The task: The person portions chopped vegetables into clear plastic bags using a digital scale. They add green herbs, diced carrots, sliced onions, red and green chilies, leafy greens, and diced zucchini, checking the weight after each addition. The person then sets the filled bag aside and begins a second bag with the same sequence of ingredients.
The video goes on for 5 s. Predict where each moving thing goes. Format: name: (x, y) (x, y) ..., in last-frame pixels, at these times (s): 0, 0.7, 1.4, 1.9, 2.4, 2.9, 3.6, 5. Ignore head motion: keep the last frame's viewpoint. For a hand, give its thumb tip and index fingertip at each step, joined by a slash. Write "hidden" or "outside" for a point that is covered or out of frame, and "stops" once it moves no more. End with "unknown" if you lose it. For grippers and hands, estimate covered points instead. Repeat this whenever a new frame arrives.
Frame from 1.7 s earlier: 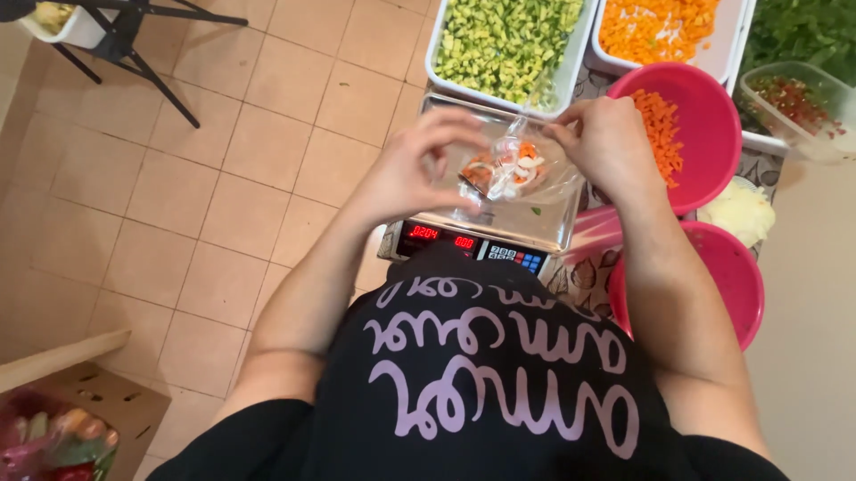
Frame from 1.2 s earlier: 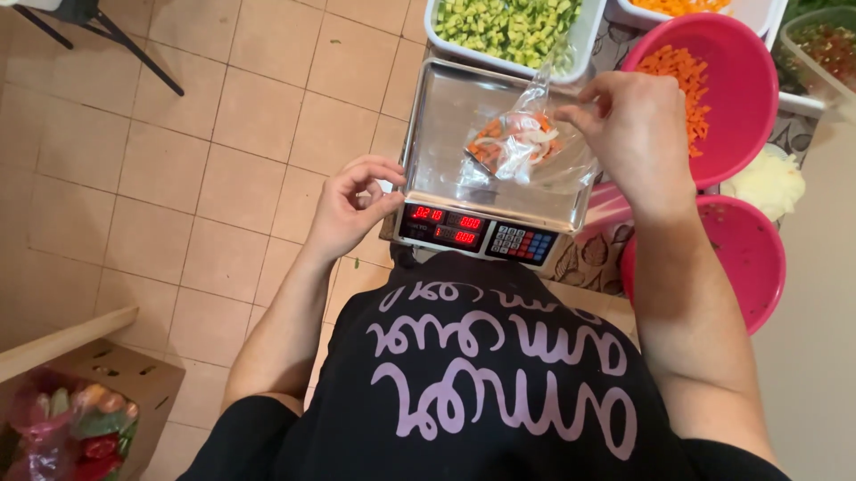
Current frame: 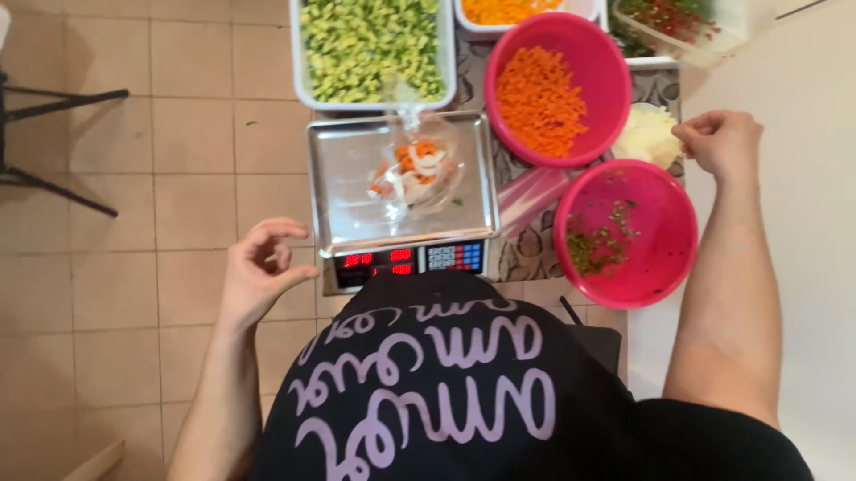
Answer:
clear tub of chopped chilies: (675, 23) (675, 23) (683, 20) (465, 108) (345, 173) (339, 164) (321, 139) (227, 181)
left hand: (317, 274)/(302, 240) (206, 227)/(312, 225) (342, 282)/(328, 252) (381, 234)/(370, 171) (326, 304)/(311, 254) (310, 306)/(307, 262) (307, 278)/(302, 227) (229, 321)/(220, 271)
right hand: (677, 131)/(684, 133) (647, 120)/(645, 119) (727, 59)/(718, 60) (596, 52)/(553, 40) (400, 268)/(325, 222) (335, 232)/(312, 217) (411, 131)/(396, 119) (449, 92)/(429, 75)

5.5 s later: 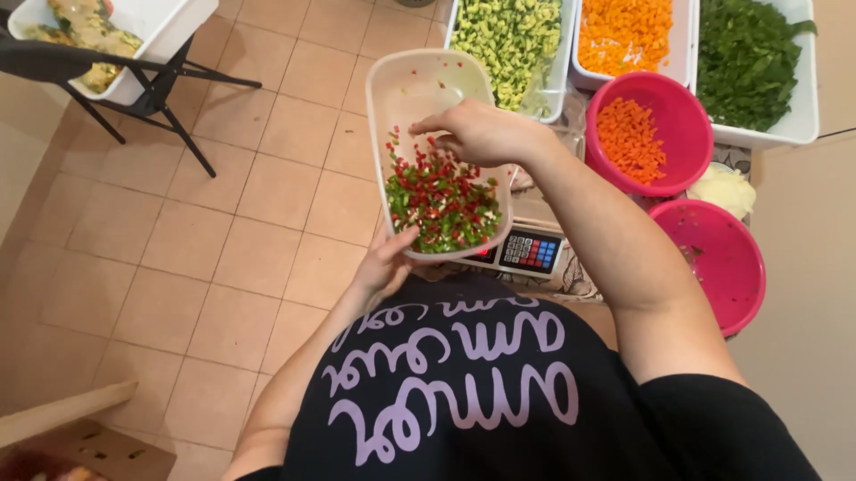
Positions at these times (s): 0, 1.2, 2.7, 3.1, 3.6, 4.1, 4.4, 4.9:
clear tub of chopped chilies: (439, 155) (486, 136) (633, 32) stops
handful of leafy greens: hidden hidden hidden hidden (702, 115) (818, 16) outside (576, 65)
left hand: (414, 226)/(415, 200) (436, 214)/(452, 186) (543, 250)/(546, 250) (532, 258)/(541, 253) (531, 257)/(540, 254) (515, 257)/(520, 245) (512, 224)/(520, 228) (529, 148)/(531, 117)
right hand: (443, 145)/(419, 139) (558, 107)/(511, 105) (674, 61)/(679, 86) (671, 138)/(685, 101) (697, 130)/(701, 105) (797, 44)/(814, 7) (762, 9)/outside (563, 96)/(579, 40)

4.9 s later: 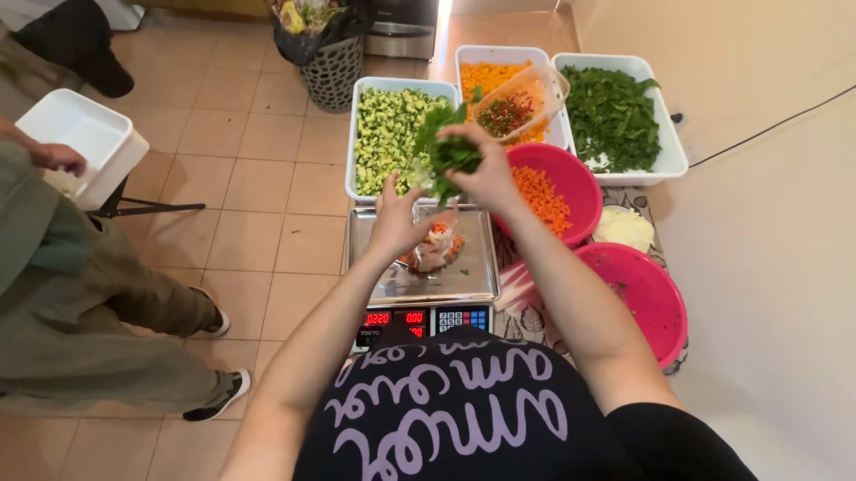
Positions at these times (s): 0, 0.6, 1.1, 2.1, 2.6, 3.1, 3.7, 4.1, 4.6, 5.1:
handful of leafy greens: (448, 150) (440, 213) (441, 236) (429, 219) (429, 219) (429, 219) (429, 219) hidden hidden hidden
handful of leafy greens: hidden hidden hidden hidden hidden (619, 106) (501, 115) (435, 206) (437, 225) (437, 225)
left hand: (433, 219)/(430, 193) (426, 215)/(417, 174) (412, 226)/(415, 176) (360, 324)/(343, 294) (266, 375)/(279, 366) (338, 371)/(328, 353) (346, 313)/(349, 298) (319, 354)/(320, 339) (299, 376)/(301, 363) (301, 377)/(294, 357)
right hand: (445, 175)/(441, 132) (461, 225)/(434, 215) (460, 231)/(442, 225) (626, 122)/(624, 113) (571, 140)/(568, 125) (616, 113)/(614, 100) (525, 124)/(513, 109) (451, 193)/(434, 191) (442, 207)/(437, 192) (458, 190)/(453, 177)

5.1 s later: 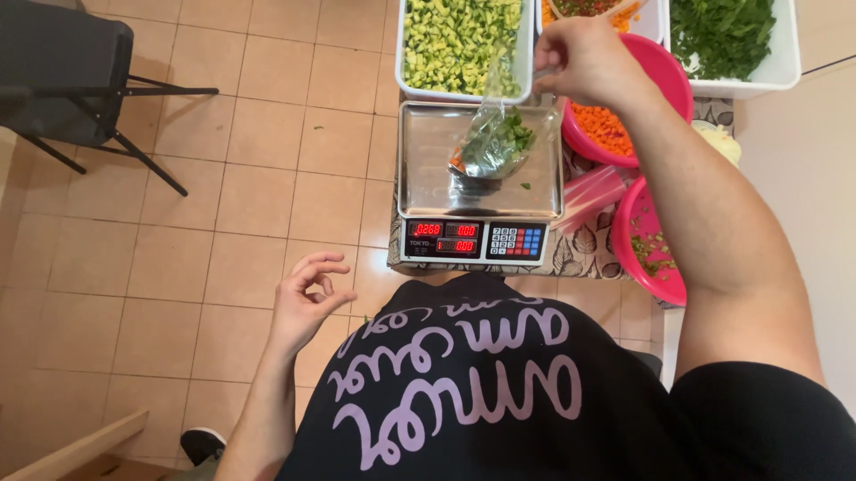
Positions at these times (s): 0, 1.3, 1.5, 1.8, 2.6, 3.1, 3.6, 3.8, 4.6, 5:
handful of diced zucchini: hidden hidden hidden (482, 45) (497, 99) (494, 149) stops
handful of diced zucchini: hidden hidden hidden hidden hidden hidden hidden hidden (473, 23) (509, 33)
left hand: (353, 298)/(346, 276) (384, 308)/(391, 303) (385, 311)/(392, 306) (392, 289)/(400, 286) (467, 139)/(471, 89) (481, 130)/(477, 84) (377, 232)/(387, 216) (395, 246)/(409, 239) (393, 252)/(413, 247) (398, 231)/(415, 230)
right hand: (546, 89)/(545, 71) (461, 110)/(458, 59) (477, 87)/(463, 57) (482, 54)/(476, 29) (491, 110)/(473, 90) (495, 147)/(487, 144) (519, 21)/(517, 15) (490, 59)/(488, 50) (462, 22)/(460, 25) (501, 40)/(492, 44)

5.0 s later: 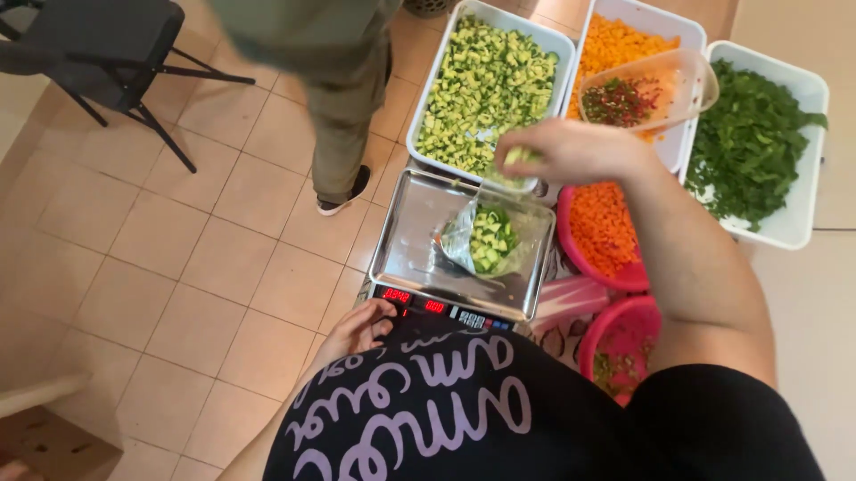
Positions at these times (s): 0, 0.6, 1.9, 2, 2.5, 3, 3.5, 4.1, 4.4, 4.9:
clear plastic bag of vegetables: (487, 238) (487, 238) (487, 238) (487, 238) (474, 252) (467, 235) stops
pink bowl of chopped green herbs: (622, 347) (622, 347) (622, 347) (622, 347) (622, 347) (640, 373) (714, 364) (359, 141) (111, 134) outside
handful of diced zucchini: (518, 158) (493, 228) (482, 244) (482, 244) hidden hidden hidden hidden hidden hidden
left hand: (371, 304)/(388, 305) (354, 319)/(369, 322) (412, 246)/(410, 245) (407, 241)/(405, 241) (459, 259)/(490, 238) (416, 259)/(461, 237) (387, 313)/(392, 284) (275, 229)/(274, 210) (103, 263)/(106, 253) outside
right hand: (507, 165)/(501, 161) (496, 213)/(504, 207) (707, 106)/(691, 120) (708, 138)/(700, 143) (771, 259)/(762, 257) (674, 433)/(659, 444) (724, 437)/(731, 446) (460, 208)/(469, 178) (514, 214)/(498, 205) (640, 340)/(614, 302)

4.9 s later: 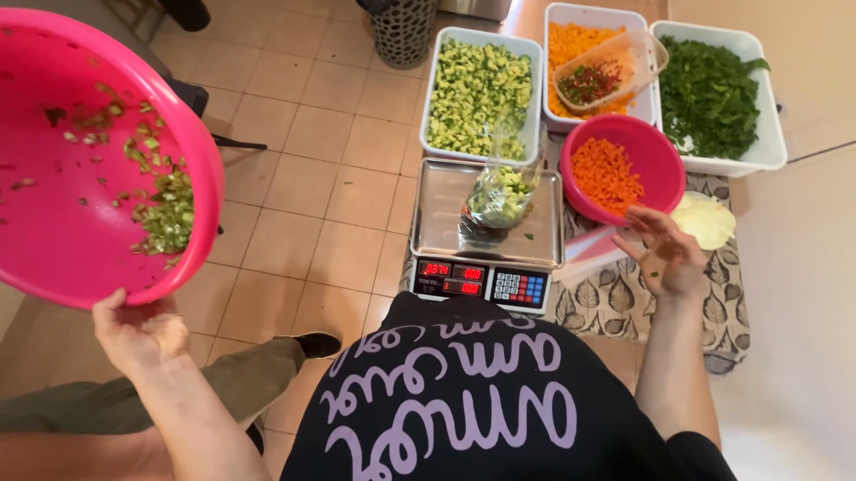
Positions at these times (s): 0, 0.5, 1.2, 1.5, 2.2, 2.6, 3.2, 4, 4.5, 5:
clear tub of chopped chilies: (610, 71) (610, 71) (610, 71) (610, 71) (610, 71) (608, 72) (737, 81) (672, 333) (647, 286) (647, 286)
pink bowl of chopped green herbs: (87, 158) (133, 151) (223, 108) outside hidden hidden hidden hidden hidden hidden
left hand: (119, 294)/(110, 277) (145, 288)/(134, 262) (186, 206)/(197, 170) (434, 164)/(435, 138) (504, 103)/(509, 67) (485, 95)/(492, 65) (607, 57)/outside (416, 206)/(421, 196) (417, 272)/(408, 260) (413, 325)/(414, 326)
right hand: (673, 228)/(640, 209) (730, 250)/(667, 216) (708, 183)/(660, 184) (631, 59)/(582, 75) (572, 80)/(571, 79) (603, 121)/(601, 114) (702, 136)/(710, 137) (661, 374)/(672, 367) (654, 242)/(659, 242) (554, 115)/(567, 105)

